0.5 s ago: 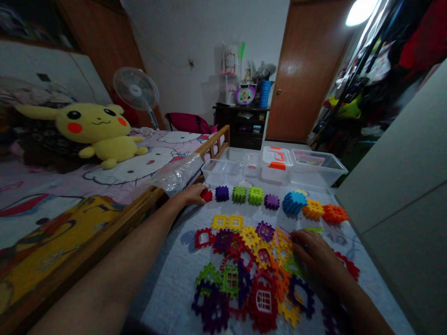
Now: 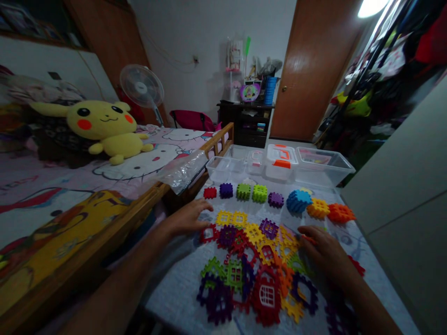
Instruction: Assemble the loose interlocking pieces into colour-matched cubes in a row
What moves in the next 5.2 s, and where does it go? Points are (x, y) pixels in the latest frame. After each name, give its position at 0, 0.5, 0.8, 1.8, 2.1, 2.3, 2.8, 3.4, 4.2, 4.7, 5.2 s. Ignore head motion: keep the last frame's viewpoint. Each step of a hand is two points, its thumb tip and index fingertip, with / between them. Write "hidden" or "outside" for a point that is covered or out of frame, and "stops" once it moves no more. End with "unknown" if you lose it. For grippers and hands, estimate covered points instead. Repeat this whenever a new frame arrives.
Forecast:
purple window tile: (228, 236) (228, 236) (228, 236) (234, 221) (232, 222) (233, 221) (251, 226) stops
purple window tile: (269, 228) (269, 228) (269, 228) (269, 228) (269, 228) (269, 228) (269, 228) (267, 225) (274, 227) (251, 222) (250, 221)
left hand: (208, 224)/(213, 213) (206, 226)/(211, 229) (211, 226)/(218, 218) (232, 230)/(239, 216) (230, 234)/(235, 217) (228, 232)/(233, 219) (250, 235)/(257, 213) (220, 206)/(221, 201) stops
right hand: (302, 237)/(296, 233) (301, 239)/(295, 236) (300, 238)/(296, 236) (300, 237)/(295, 235) (300, 238)/(295, 236) (301, 238)/(295, 236) (299, 238)/(293, 235) (273, 234)/(268, 233) (274, 236)/(272, 220) (249, 236)/(247, 218) (248, 233)/(248, 220)

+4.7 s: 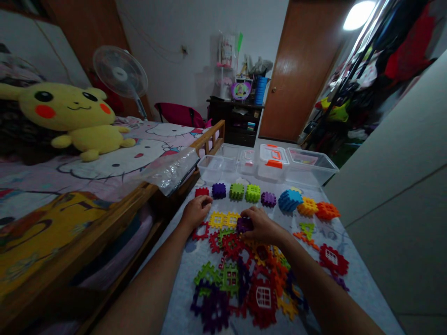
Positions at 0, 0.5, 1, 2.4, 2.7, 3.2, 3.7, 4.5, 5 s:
purple window tile: (244, 226) (244, 226) (268, 196) (266, 196) hidden hidden hidden hidden hidden
purple window tile: (245, 222) (245, 222) (268, 193) (266, 194) (270, 196) stops
red tile with white window: (332, 259) (332, 259) (332, 259) (332, 259) (332, 259) (332, 259) (341, 254) (290, 238) (285, 246)
right hand: (244, 238)/(241, 219) (243, 235)/(242, 221) (270, 201)/(268, 190) (268, 202)/(270, 195) (274, 201)/(277, 187) (337, 258)/(330, 248) (329, 260)/(326, 248) (295, 251)/(283, 232) (330, 256)/(328, 251)

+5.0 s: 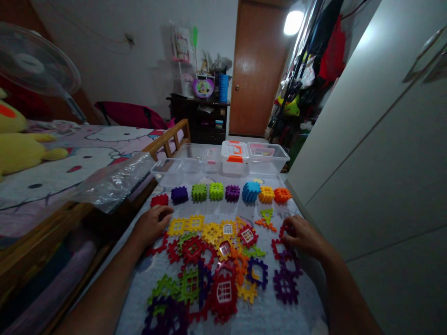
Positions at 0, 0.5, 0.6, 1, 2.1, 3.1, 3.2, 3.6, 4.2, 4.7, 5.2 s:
red tile with white window: (247, 234) (247, 234) (247, 234) (247, 234) (247, 234) (245, 235) (243, 231) (160, 192) (159, 198) (159, 198) (155, 200)
red square tile: (286, 232) (279, 226) (266, 222) (252, 240) hidden hidden hidden hidden hidden hidden hidden
left hand: (172, 215)/(173, 212) (171, 216)/(173, 213) (172, 216)/(173, 213) (172, 216)/(173, 213) (192, 216)/(194, 213) (244, 245)/(244, 231) (242, 239)/(242, 226) (163, 202)/(160, 190) (157, 210)/(162, 195) (157, 210)/(163, 192) (164, 240)/(170, 234)
right hand: (284, 234)/(284, 230) (280, 223)/(279, 223) (269, 220)/(268, 220) (255, 238)/(251, 224) (248, 246)/(239, 220) (273, 223)/(267, 213) (272, 223)/(266, 213) (268, 223)/(264, 218) stops

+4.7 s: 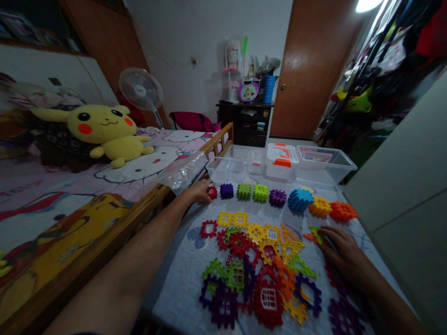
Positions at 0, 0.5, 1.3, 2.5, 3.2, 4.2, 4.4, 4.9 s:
red tile with white arched lattice: (269, 298) (269, 298) (269, 298) (268, 300) (277, 259) (300, 243) stops
dark purple frame tile: (225, 308) (225, 308) (225, 308) (233, 285) (237, 249) (219, 272) stops
left hand: (208, 201)/(213, 186) (216, 228)/(220, 224) (242, 223)/(239, 229) (234, 323)/(244, 261) (241, 262)/(246, 236) (224, 223)/(226, 221) stops
right hand: (320, 242)/(316, 233) (320, 242)/(316, 233) (320, 243)/(316, 234) outside/(254, 272) (281, 271)/(266, 250) (299, 248)/(301, 232) (300, 248)/(300, 230) (310, 243)/(309, 222)

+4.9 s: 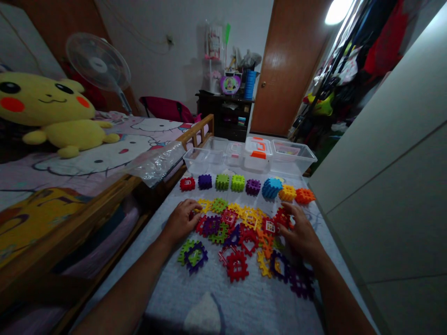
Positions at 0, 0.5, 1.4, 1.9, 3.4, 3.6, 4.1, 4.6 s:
red window tile: (229, 218) (229, 218) (229, 218) (229, 218) (195, 192) (185, 181) stops
left hand: (201, 213)/(203, 211) (200, 213)/(202, 211) (198, 213)/(202, 210) (212, 218)/(217, 211) (197, 202)/(197, 188) (186, 187)/(185, 176) (187, 190)/(189, 179) (184, 195)/(189, 183)
right hand: (278, 223)/(278, 205) (273, 232)/(268, 215) (274, 231)/(272, 213) (268, 232)/(267, 207) (256, 237)/(257, 213) (257, 237)/(255, 215) (258, 236)/(256, 215) (258, 237)/(254, 220)

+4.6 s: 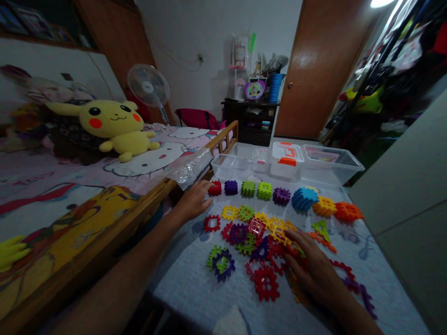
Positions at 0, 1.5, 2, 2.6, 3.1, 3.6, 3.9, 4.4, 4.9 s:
dark purple frame tile: (223, 264) (223, 264) (223, 264) (223, 262) (223, 246) (228, 247) (227, 251) stops
red cross-pane tile: hidden hidden hidden (233, 232) (233, 232) (233, 232) (233, 232) (234, 230) (229, 221)
left hand: (213, 200)/(216, 188) (246, 223)/(251, 224) (255, 216)/(259, 213) (218, 285)/(230, 245) (222, 257)/(233, 238) (231, 256)/(231, 249) (226, 229)/(225, 230) (232, 230)/(233, 224) (218, 221)/(219, 208)
right hand: (289, 254)/(284, 234) (289, 253)/(282, 240) (289, 252)/(282, 239) (309, 247)/(297, 233) (302, 247)/(294, 236) stops

